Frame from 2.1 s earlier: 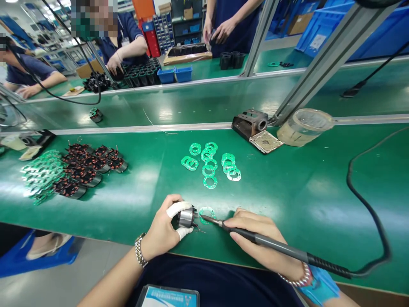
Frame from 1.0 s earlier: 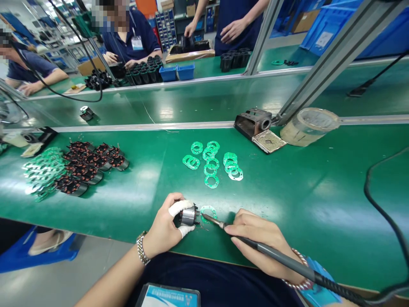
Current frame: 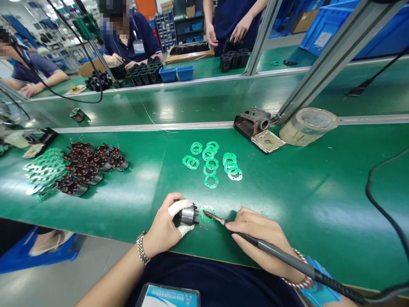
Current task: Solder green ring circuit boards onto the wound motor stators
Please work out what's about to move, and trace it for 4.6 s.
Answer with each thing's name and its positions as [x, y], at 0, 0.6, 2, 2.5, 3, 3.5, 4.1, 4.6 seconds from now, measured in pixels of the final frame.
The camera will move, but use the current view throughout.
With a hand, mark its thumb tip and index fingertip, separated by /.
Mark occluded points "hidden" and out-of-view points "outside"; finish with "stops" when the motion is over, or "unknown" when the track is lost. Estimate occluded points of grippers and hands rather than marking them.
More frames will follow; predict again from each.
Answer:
soldering iron: [262, 245] [246, 242] [245, 230] [220, 235] [221, 233] [224, 238] [220, 240] [220, 238]
wound motor stator: [188, 216] [192, 216] [198, 218] stops
green ring circuit board: [207, 214] [220, 224] [216, 218] [199, 220] stops
left hand: [190, 219]/[192, 204] [198, 229]/[193, 205] [204, 233]/[199, 205] [199, 227]/[199, 206] [200, 228]/[198, 209] [203, 231]/[199, 207] [197, 228]/[199, 209] [200, 233]/[199, 205]
right hand: [236, 231]/[225, 231] [229, 225]/[220, 221] [217, 225]/[222, 205] [196, 228]/[198, 206] [194, 228]/[198, 208] [196, 229]/[199, 211] [199, 226]/[200, 212] [200, 229]/[201, 215]

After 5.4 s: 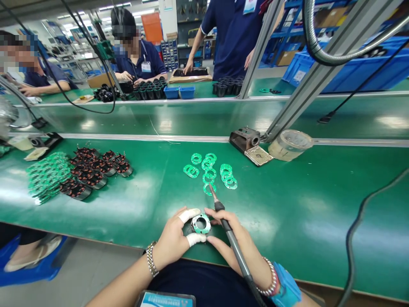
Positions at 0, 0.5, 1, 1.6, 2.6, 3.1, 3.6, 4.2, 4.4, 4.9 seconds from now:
soldering iron: [233, 241] [234, 240] [235, 239] [221, 236] [223, 245] [245, 250] [251, 255] [231, 239] [228, 240] [226, 248]
left hand: [203, 234]/[201, 212] [204, 233]/[202, 212] [200, 235]/[199, 208] [180, 229]/[190, 220] [199, 225]/[193, 223] [200, 219]/[193, 221] [199, 218]/[192, 219] [198, 218]/[193, 219] [190, 225]/[192, 222] [200, 225]/[195, 228]
right hand: [212, 232]/[213, 217] [209, 232]/[211, 217] [209, 234]/[210, 216] [206, 235]/[198, 220] [209, 225]/[197, 223] [223, 231]/[215, 230] [228, 238]/[215, 237] [210, 231]/[202, 222] [207, 231]/[200, 220] [207, 229]/[199, 224]

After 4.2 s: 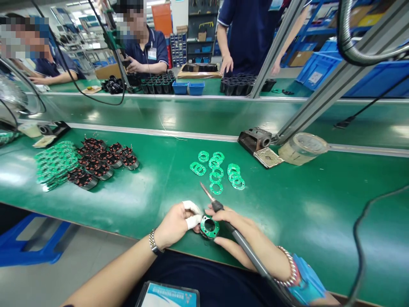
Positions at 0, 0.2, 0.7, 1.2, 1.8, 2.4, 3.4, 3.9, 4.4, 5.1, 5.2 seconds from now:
soldering iron: [242, 240] [237, 240] [236, 249] [259, 253] [271, 263] [249, 247] [231, 247] [233, 248] [232, 250] [260, 265] [259, 265]
left hand: [206, 216]/[200, 216] [197, 223]/[199, 220] [208, 224]/[202, 226] [206, 223]/[201, 226] [206, 223]/[200, 225] [207, 222]/[201, 225] [192, 230]/[195, 227] [206, 224]/[200, 226] [202, 221]/[197, 226] stops
right hand: [219, 230]/[212, 220] [215, 230]/[208, 218] [216, 228]/[209, 223] [232, 229]/[225, 229] [241, 243]/[228, 242] [226, 233]/[219, 230] [213, 233]/[209, 222] [212, 229]/[209, 218] [214, 226]/[205, 224] [235, 244]/[222, 244] [235, 244]/[221, 244]

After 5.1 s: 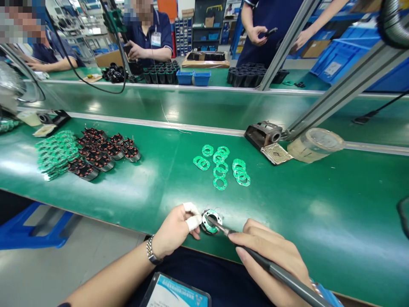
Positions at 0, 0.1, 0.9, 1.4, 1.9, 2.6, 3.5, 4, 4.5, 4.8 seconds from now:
soldering iron: [270, 267] [269, 267] [374, 180] [244, 237] [232, 235] [230, 234] [238, 235] [240, 239] [237, 240] [241, 232]
wound motor stator: [211, 223] [211, 223] [214, 225] [212, 224] [212, 222] [212, 223] [213, 224] [215, 229] [214, 227] [217, 216]
green ring circuit board: [212, 221] [212, 221] [214, 223] [213, 222] [213, 221] [212, 220] [214, 223] [215, 228] [214, 226] [218, 213]
left hand: [205, 216]/[199, 221] [205, 216]/[199, 220] [207, 216]/[200, 222] [208, 217]/[201, 212] [203, 217]/[200, 211] [194, 224]/[200, 219] [195, 227]/[202, 216] [201, 219]/[202, 220] [200, 232]/[208, 224] [199, 232]/[204, 215]
right hand: [243, 243]/[229, 242] [242, 243]/[227, 242] [341, 158]/[334, 153] [221, 236]/[227, 212] [212, 230]/[212, 213] [213, 229]/[211, 213] [217, 231]/[216, 213] [217, 234]/[216, 216] [215, 232]/[215, 214] [221, 221]/[221, 206]

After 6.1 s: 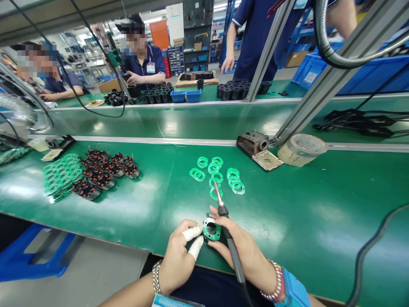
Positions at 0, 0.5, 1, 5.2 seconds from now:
soldering iron: [232, 246] [253, 215] [247, 185] [239, 264]
wound motor stator: [211, 231] [195, 192] [193, 126] [135, 136]
green ring circuit board: [212, 229] [196, 189] [193, 122] [134, 133]
wound motor stator: [104, 180] [104, 180] [104, 180] [195, 245]
left hand: [201, 235]/[206, 233] [194, 199]/[188, 172] [196, 129]/[190, 119] [195, 252]/[201, 225]
right hand: [214, 235]/[211, 220] [237, 205]/[234, 190] [235, 186]/[231, 175] [227, 248]/[221, 240]

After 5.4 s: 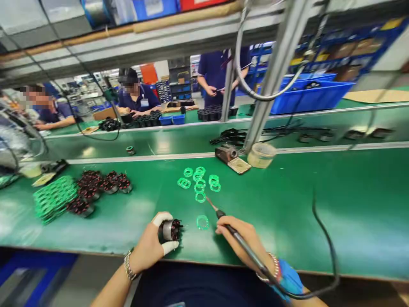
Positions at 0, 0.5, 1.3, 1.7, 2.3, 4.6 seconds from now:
soldering iron: [242, 242] [243, 226] [234, 226] [235, 226] [236, 228] hidden
wound motor stator: [171, 230] [183, 220] [185, 222] [184, 222] [185, 221] hidden
left hand: [175, 239]/[174, 218] [185, 233]/[187, 210] stops
right hand: [219, 226]/[214, 226] [221, 218]/[217, 218] [216, 222]/[213, 224] stops

